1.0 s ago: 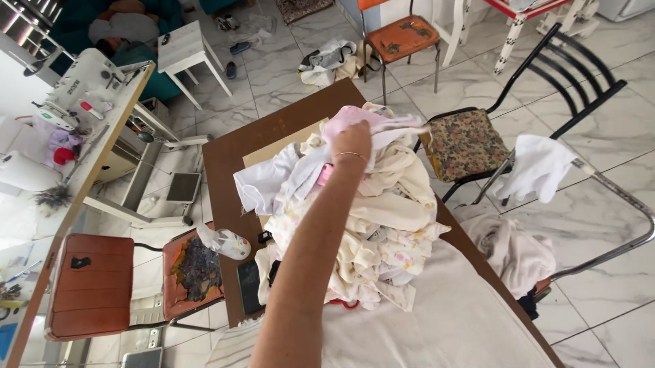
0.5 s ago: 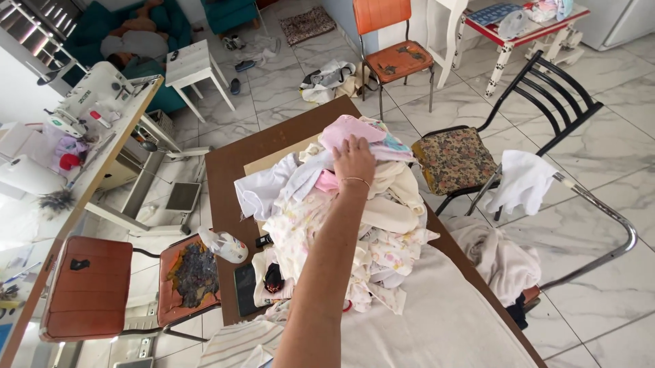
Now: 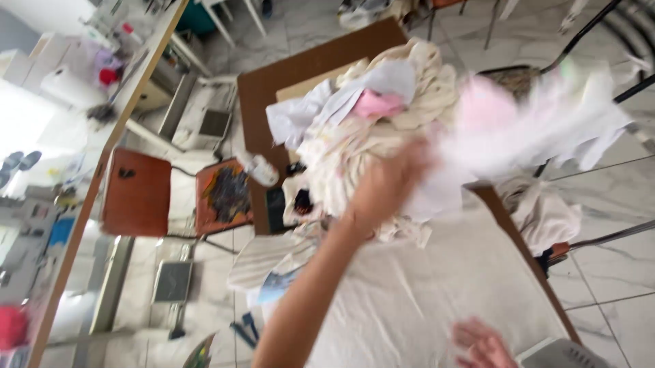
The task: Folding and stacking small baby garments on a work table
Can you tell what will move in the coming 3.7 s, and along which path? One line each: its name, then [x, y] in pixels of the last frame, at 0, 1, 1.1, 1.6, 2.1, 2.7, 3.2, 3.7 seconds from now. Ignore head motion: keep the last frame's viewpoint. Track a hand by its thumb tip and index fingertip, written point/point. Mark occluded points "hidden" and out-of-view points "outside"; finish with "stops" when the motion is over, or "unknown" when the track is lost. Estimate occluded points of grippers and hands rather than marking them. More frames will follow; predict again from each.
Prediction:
pink dotted cloth: [484, 105] [357, 351] outside [321, 350] [319, 346] outside stops
stack of small cloths with turquoise floral print: [517, 128] outside outside outside outside outside [336, 358] [323, 348]
left hand: [415, 158]/[413, 140] outside outside outside outside outside [317, 362]/[297, 354] [316, 352]/[304, 365]

